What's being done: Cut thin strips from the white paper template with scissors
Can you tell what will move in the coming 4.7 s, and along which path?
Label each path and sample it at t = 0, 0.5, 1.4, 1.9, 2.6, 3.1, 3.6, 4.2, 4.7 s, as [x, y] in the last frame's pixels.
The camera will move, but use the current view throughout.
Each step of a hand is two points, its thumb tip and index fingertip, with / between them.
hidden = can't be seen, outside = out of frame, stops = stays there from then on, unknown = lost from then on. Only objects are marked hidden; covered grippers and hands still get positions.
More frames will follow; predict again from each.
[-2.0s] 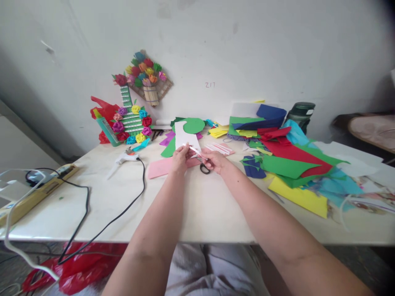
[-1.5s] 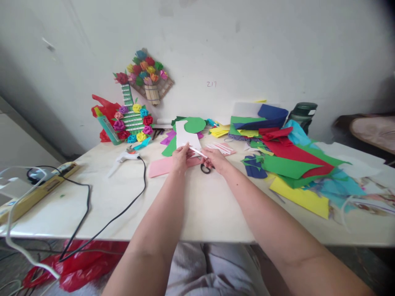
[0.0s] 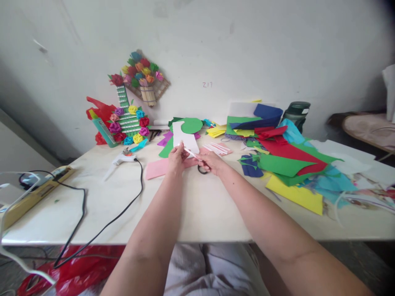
white paper template sheet: [184, 137] [184, 137] [184, 137] [184, 137] [184, 137] [184, 137] [183, 141] [180, 129] [184, 132]
thin white paper strip: [191, 153] [192, 154] [214, 138] [213, 147] [208, 150] [208, 152] [208, 151] hidden hidden
left hand: [182, 141]/[183, 148] [182, 141]/[182, 147] [176, 141]/[180, 144] [177, 142]/[181, 145] [168, 145]/[169, 147] [179, 152]/[172, 150] [179, 154]/[169, 147] [176, 147]/[168, 143] [196, 151]/[195, 146]
right hand: [193, 155]/[195, 160] [196, 154]/[198, 159] [221, 145]/[220, 147] [216, 151]/[216, 151] [214, 149]/[214, 149] [213, 152]/[214, 153] [215, 154]/[216, 154] [201, 148]/[202, 153] [209, 142]/[209, 148]

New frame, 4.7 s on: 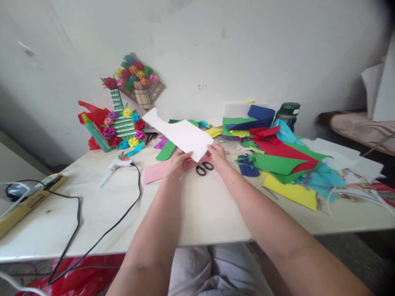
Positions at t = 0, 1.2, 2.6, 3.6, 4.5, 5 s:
white paper template sheet: [183, 136] [150, 145] [153, 147] stops
black-handled scissors: [202, 167] [197, 157] [194, 158] stops
left hand: [194, 153]/[192, 149] [176, 146]/[177, 145] [176, 146]/[177, 143] [177, 146]/[177, 144] [180, 147]/[179, 147] [180, 147]/[180, 146]
right hand: [206, 144]/[206, 150] [198, 164]/[197, 160] [186, 154]/[189, 158] [186, 155]/[189, 158] [187, 160]/[189, 158] [185, 161]/[187, 160]

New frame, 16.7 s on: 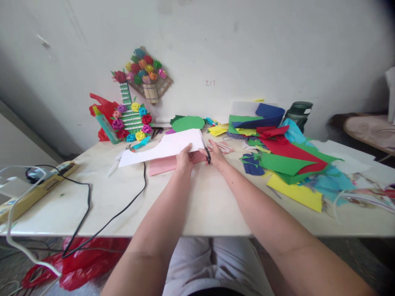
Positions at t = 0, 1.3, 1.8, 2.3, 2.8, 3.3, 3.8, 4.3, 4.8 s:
white paper template sheet: [168, 146] [167, 147] [169, 144] [149, 143] [156, 130] [187, 130] [198, 117] [202, 115] [204, 116]
black-handled scissors: [207, 150] [204, 150] [202, 149] [194, 157] [213, 143] [218, 140] [220, 142] [217, 141] [215, 142]
left hand: [192, 145]/[190, 142] [190, 145]/[189, 143] [193, 142]/[193, 144] [178, 142]/[177, 141] [182, 140]/[180, 139] [194, 149]/[193, 143] [188, 140]/[191, 141] [195, 143]/[197, 144] [193, 140]/[192, 145]
right hand: [198, 148]/[209, 139] [198, 148]/[205, 138] [197, 148]/[206, 139] [188, 158]/[192, 150] [203, 144]/[209, 141] [209, 142]/[214, 138] [210, 139]/[216, 138] [207, 141]/[213, 140] [204, 143]/[211, 142]

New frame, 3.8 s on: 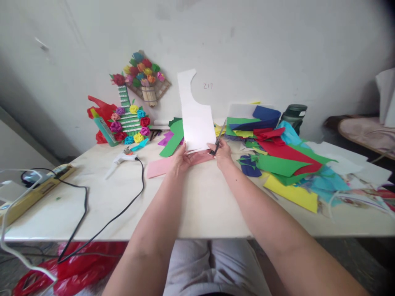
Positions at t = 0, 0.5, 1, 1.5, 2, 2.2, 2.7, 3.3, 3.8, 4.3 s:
white paper template sheet: [196, 119] [200, 118] [202, 118] [181, 115] [190, 116] [195, 119] [195, 121] stops
black-handled scissors: [217, 144] [215, 143] [213, 144] [208, 152] [207, 156] [208, 158] stops
left hand: [186, 142]/[189, 143] [194, 145]/[195, 146] [191, 142]/[190, 147] [176, 141]/[177, 144] [179, 141]/[179, 144] stops
right hand: [208, 141]/[214, 140] [205, 143]/[211, 142] [202, 145]/[209, 144] [202, 153]/[205, 155] [204, 161]/[209, 162] [203, 163]/[208, 163] stops

